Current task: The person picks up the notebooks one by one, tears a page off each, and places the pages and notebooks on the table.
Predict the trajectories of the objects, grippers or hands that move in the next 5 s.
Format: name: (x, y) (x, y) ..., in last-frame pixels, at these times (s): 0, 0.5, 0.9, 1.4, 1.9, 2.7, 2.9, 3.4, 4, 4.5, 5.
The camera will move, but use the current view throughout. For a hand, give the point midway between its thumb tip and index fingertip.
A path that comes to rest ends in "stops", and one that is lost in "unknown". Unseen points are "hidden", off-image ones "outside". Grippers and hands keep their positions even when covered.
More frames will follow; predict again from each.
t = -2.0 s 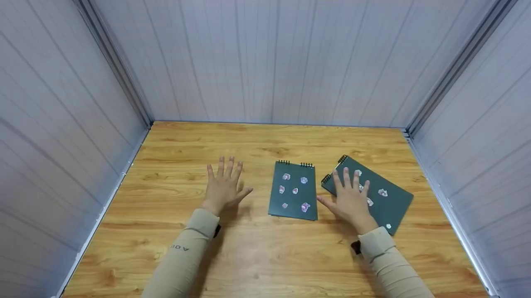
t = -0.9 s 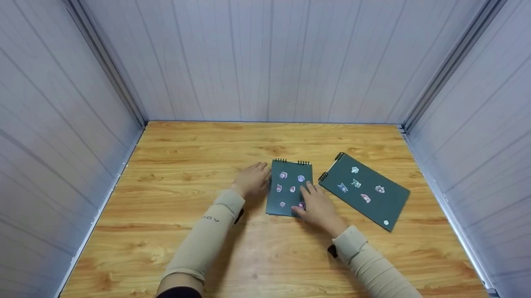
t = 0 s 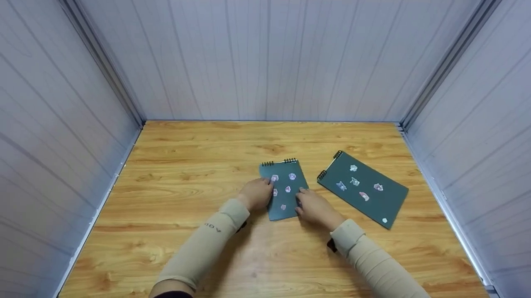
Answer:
small green spiral notebook with purple stickers: (285, 190) (279, 194) (281, 194) (281, 194) (280, 199) (281, 203) (281, 202) (281, 203) (281, 201) (281, 201) (280, 197)
left hand: (269, 186) (264, 197) (262, 176) (255, 183) (249, 199) (267, 201) (270, 203) (271, 204) (271, 205) (273, 204) (276, 204)
right hand: (293, 200) (293, 200) (290, 202) (291, 201) (292, 200) (295, 190) (295, 190) (294, 187) (302, 184) (303, 192) (298, 182)

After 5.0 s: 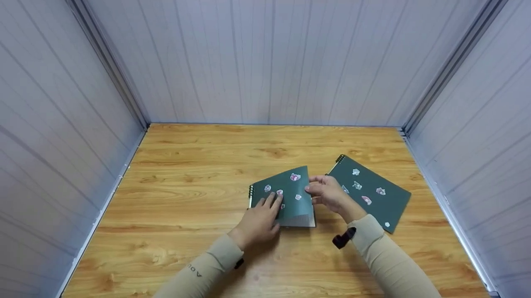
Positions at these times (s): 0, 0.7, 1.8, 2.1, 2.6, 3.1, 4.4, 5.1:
small green spiral notebook with purple stickers: (283, 199) (277, 203) (259, 204) (252, 204) stops
left hand: (279, 207) (262, 196) (206, 179) (191, 195) (188, 212) (189, 207) (246, 197) (247, 197)
right hand: (301, 185) (292, 196) (291, 206) (290, 206) (291, 207) (290, 207) (295, 198) (294, 198)

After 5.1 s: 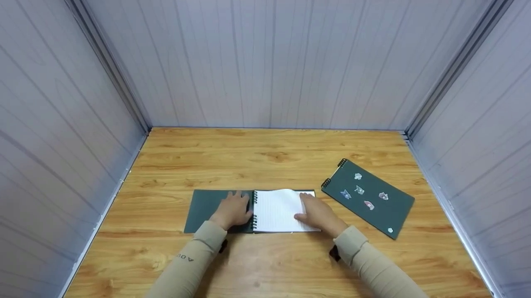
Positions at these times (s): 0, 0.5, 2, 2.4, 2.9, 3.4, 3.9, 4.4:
white lined notebook page: (283, 209) (285, 207) (287, 219) (292, 225) (294, 237) (310, 221) (303, 175) (289, 161)
right hand: (295, 203) (299, 196) (302, 224) (310, 229) (316, 234) (329, 216) (324, 177) (308, 161)

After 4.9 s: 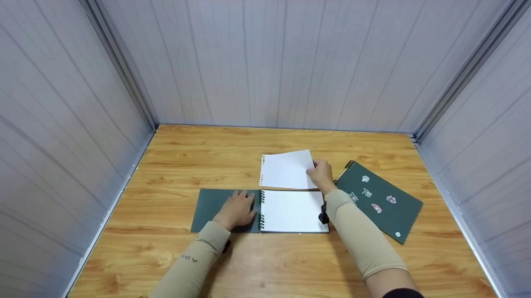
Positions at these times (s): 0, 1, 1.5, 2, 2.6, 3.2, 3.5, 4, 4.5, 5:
small green spiral notebook with purple stickers: (261, 211) (261, 211) (261, 211) (261, 211) (260, 211) (260, 210) (260, 210) (261, 210) (277, 209) (289, 210)
left hand: (253, 201) (252, 201) (233, 194) (216, 196) (213, 199) (203, 183) (207, 194) (207, 192) (244, 188) (271, 207)
right hand: (306, 166) (313, 163) (312, 179) (306, 212) (306, 220) stops

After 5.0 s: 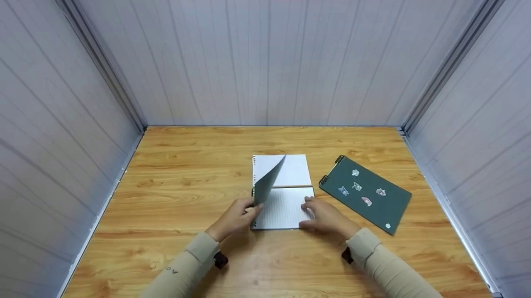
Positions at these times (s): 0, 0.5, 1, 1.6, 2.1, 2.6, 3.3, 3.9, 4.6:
small green spiral notebook with purple stickers: (280, 207) (285, 207) (286, 209) (286, 210) (275, 212) (233, 210) (191, 207) stops
large green spiral notebook with stickers: (365, 194) (365, 194) (365, 194) (365, 194) (365, 194) (365, 194) (365, 194) (366, 191) (362, 207)
left hand: (262, 204) (281, 214) (285, 224) (293, 212) (281, 214) (242, 212) (199, 209) (206, 203) (235, 202)
right hand: (297, 213) (309, 186) (313, 202) (315, 205) (316, 199) (326, 192) (339, 181) (345, 177) (338, 200)

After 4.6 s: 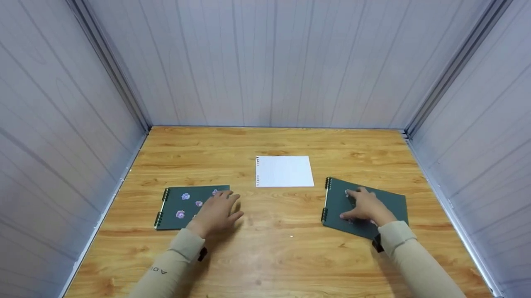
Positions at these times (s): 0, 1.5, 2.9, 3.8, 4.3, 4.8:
large green spiral notebook with stickers: (365, 209) (326, 222) (328, 219) (321, 214) (314, 216) (304, 218)
left hand: (239, 202) (293, 222) (294, 221) (313, 200) (303, 212) (280, 208)
right hand: (341, 201) (313, 211) (355, 193) (321, 170) (303, 175) (312, 203)

